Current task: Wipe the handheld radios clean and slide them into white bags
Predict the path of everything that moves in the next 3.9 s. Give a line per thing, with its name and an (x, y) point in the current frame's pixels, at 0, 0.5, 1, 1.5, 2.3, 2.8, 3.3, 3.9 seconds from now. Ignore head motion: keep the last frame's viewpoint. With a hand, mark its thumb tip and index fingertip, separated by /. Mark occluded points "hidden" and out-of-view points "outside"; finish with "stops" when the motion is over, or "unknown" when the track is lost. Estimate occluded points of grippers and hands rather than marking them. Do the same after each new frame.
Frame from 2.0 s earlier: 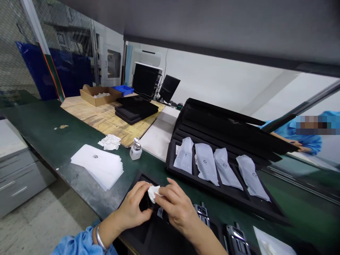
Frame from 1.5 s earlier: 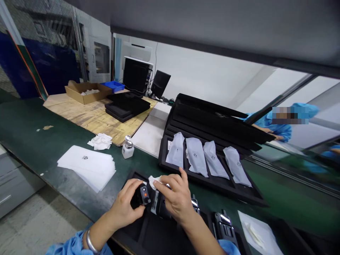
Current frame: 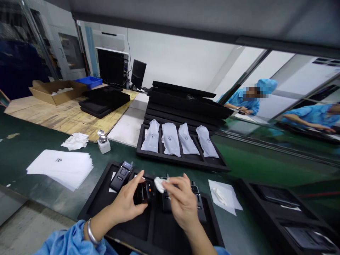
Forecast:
black handheld radio: (143, 193) (140, 198) (146, 183) (141, 184) stops
black handheld radio: (167, 198) (167, 198) (167, 198) (171, 198) (174, 211) (173, 209) (173, 198) (172, 189)
black handheld radio: (197, 203) (197, 203) (197, 203) (197, 203) (197, 203) (197, 203) (197, 203) (218, 215)
small white wiping cloth: (159, 184) (143, 186) (173, 183) (208, 217) (189, 201) (186, 198) (221, 229) (254, 238)
left hand: (142, 202)/(142, 172) (138, 203)/(137, 177) (146, 186)/(146, 162) (179, 192)/(172, 166) (171, 223)/(174, 190) (171, 218)/(177, 189) (190, 193)/(186, 169) (220, 226)/(219, 188)
right hand: (171, 188)/(161, 186) (154, 188)/(144, 190) (182, 186)/(172, 183) (213, 221)/(210, 216) (200, 207)/(187, 203) (197, 204)/(184, 205) (227, 235)/(223, 228) (257, 244)/(254, 234)

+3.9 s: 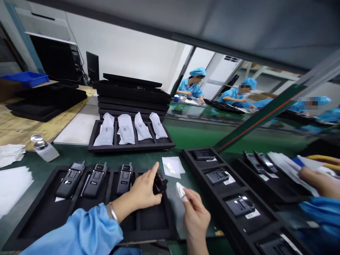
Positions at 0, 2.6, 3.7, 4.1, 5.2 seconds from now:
black handheld radio: (158, 184) hidden (152, 180) stops
small white wiping cloth: (181, 191) (37, 150) (94, 168) (93, 167) (125, 170)
left hand: (160, 192)/(158, 162) (69, 216)/(77, 196) (98, 217)/(100, 192) (95, 217)/(100, 192) (128, 222)/(128, 195)
right hand: (182, 194)/(181, 188) (41, 147)/(39, 151) (101, 172)/(96, 170) (101, 170)/(96, 169) (130, 174)/(124, 172)

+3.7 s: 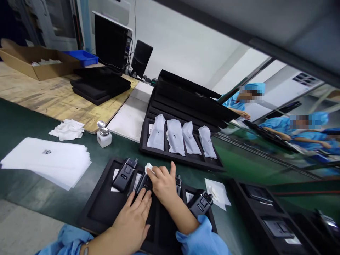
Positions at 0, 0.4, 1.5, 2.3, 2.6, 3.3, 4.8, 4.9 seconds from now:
small white wiping cloth: (148, 168) (148, 167) (179, 182) (188, 179) (179, 178) (191, 182) (209, 190) (227, 199)
left hand: (151, 223)/(153, 197) (147, 221)/(153, 197) (182, 243)/(180, 211) (168, 232)/(179, 212) (169, 233)/(180, 212) (165, 230)/(179, 212) (210, 250)/(208, 224) (210, 251)/(208, 224)
right hand: (155, 175)/(150, 171) (156, 174)/(150, 170) (185, 189)/(178, 184) (191, 186)/(184, 180) (184, 183)/(178, 178) (194, 188)/(186, 182) (225, 204)/(215, 195) (231, 206)/(220, 197)

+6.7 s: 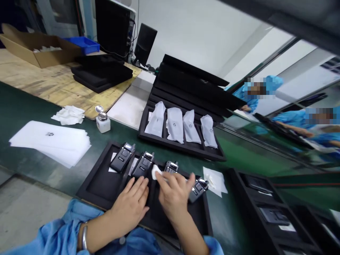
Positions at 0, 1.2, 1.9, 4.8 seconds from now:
small white wiping cloth: (156, 171) (119, 156) (117, 148) hidden
left hand: (150, 208)/(150, 189) (123, 195)/(122, 176) (120, 193)/(121, 176) unknown
right hand: (161, 180)/(155, 174) (126, 165)/(120, 160) (125, 157)/(122, 153) (219, 134)/(216, 139)

